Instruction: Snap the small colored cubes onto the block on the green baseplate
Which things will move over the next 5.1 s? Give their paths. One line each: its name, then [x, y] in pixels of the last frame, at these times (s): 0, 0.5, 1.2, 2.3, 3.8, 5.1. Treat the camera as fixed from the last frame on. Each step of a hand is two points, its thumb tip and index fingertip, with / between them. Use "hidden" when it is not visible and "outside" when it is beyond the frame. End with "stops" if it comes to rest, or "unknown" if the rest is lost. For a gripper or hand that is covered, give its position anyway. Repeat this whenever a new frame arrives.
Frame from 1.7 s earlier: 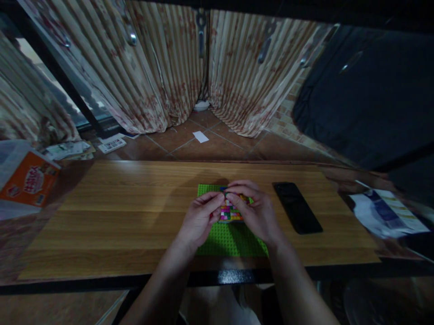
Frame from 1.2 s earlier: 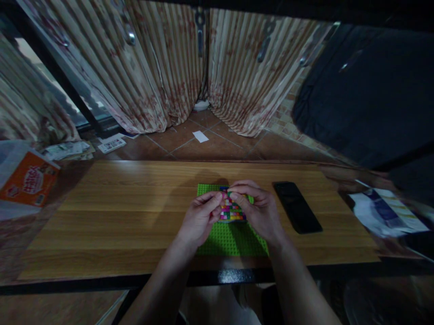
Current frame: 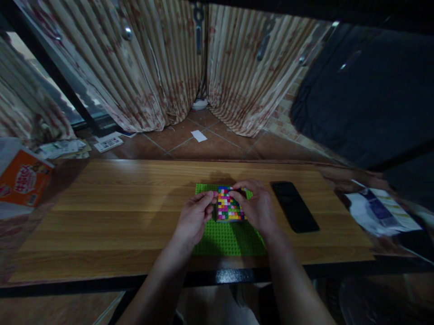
left hand: [217, 193]/[217, 196] [217, 193]/[218, 196] [218, 193]/[218, 197] [222, 195]/[222, 205] [211, 185]/[215, 195] [217, 188]/[217, 207]
right hand: [234, 190]/[232, 191] [237, 184]/[233, 185] [231, 187]/[228, 189] [223, 196]/[217, 197] [233, 190]/[235, 187] [219, 200]/[214, 199]

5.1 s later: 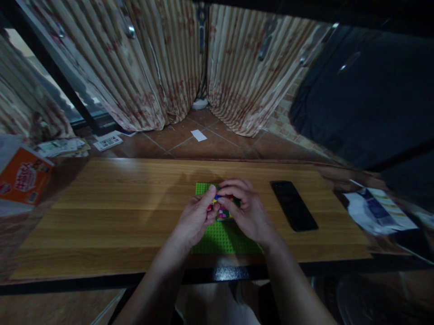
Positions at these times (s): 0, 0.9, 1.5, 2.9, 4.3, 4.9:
handful of small colored cubes: [212, 206] [206, 204] [206, 202] hidden [205, 204] [197, 203]
small blue cube: [218, 197] [245, 184] [248, 185] [235, 187] hidden hidden
small yellow cube: [214, 201] [214, 194] [212, 194] [214, 195] [238, 185] [257, 184]
left hand: [218, 186]/[218, 205] [217, 193]/[215, 200] [215, 192]/[215, 198] [215, 192]/[216, 198] [212, 187]/[220, 193] [203, 195]/[205, 184]
right hand: [220, 198]/[215, 197] [246, 188]/[246, 186] [249, 186]/[251, 183] [236, 191]/[239, 180] [236, 190]/[234, 186] [258, 181]/[258, 183]

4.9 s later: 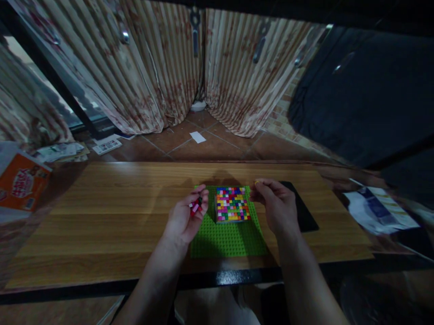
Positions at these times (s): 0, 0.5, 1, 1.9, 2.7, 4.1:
small yellow cube: [255, 186] [249, 189] [245, 191] [243, 190] [239, 187] hidden
left hand: [201, 198]/[203, 187] [202, 193]/[206, 191] [202, 195]/[209, 191] [205, 194]/[209, 192] [208, 193]/[211, 193] [217, 197]/[215, 191]
right hand: [256, 182]/[256, 185] [248, 191]/[250, 187] [242, 195]/[244, 191] [243, 193]/[243, 189] [239, 188]/[236, 186] [237, 184]/[232, 188]

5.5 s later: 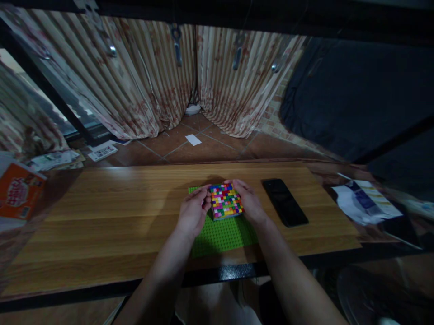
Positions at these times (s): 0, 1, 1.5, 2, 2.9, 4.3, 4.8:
handful of small colored cubes: hidden [198, 198] [202, 210] hidden hidden hidden hidden
small red cube: hidden [201, 192] [211, 191] [214, 194] [237, 187] [234, 184] hidden
left hand: [208, 190]/[210, 187] [182, 177]/[204, 177] [212, 192]/[213, 197] [215, 198]/[214, 202] [208, 193]/[209, 195] stops
right hand: [232, 181]/[226, 183] [204, 201]/[200, 200] [214, 194]/[209, 191] [215, 198]/[210, 197] [237, 188]/[236, 187] [235, 182]/[232, 184] [242, 179]/[237, 181]

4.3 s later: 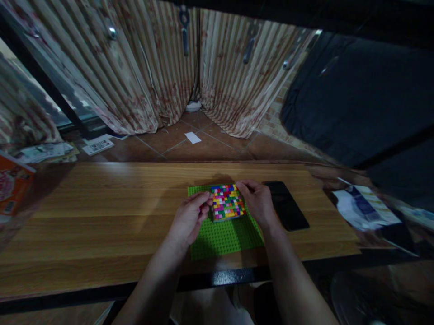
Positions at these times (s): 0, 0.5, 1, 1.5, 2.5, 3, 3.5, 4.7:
small green cube: hidden hidden [217, 196] [243, 190] [240, 188] [239, 185] [239, 185] hidden
left hand: [212, 194]/[211, 198] [211, 195]/[211, 197] [218, 197]/[218, 204] [210, 193]/[213, 196] [210, 194]/[213, 196] [210, 195]/[213, 197] [213, 195]/[215, 198] [181, 179]/[204, 178]
right hand: [237, 183]/[234, 185] [246, 180]/[239, 182] [218, 199]/[213, 195] [242, 192]/[243, 190] [241, 190]/[241, 189] [239, 187]/[238, 188] [239, 186]/[236, 188] [211, 201]/[203, 199]

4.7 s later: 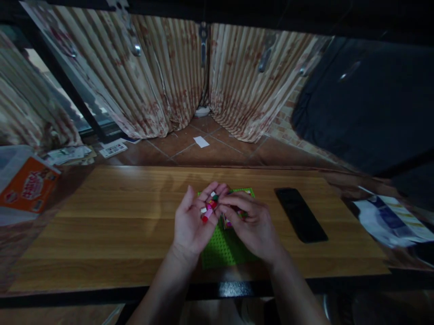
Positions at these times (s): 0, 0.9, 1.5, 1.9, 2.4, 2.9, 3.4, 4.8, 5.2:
small red cube: [214, 205] [249, 194] [246, 197] [247, 197] hidden hidden hidden hidden hidden
left hand: [195, 184]/[217, 184] [199, 188]/[213, 190] [210, 196]/[216, 197] [210, 198]/[216, 197] [211, 198]/[216, 197] [211, 199]/[216, 198] [211, 199]/[217, 197] [220, 198]/[225, 194] [229, 204]/[233, 197]
right hand: [224, 207]/[216, 205] [249, 197]/[247, 195] [252, 199]/[245, 198] [249, 200]/[245, 197] [254, 193]/[252, 191] [247, 191]/[247, 187] [246, 191]/[244, 189] [233, 204]/[226, 197] [231, 205]/[217, 201]

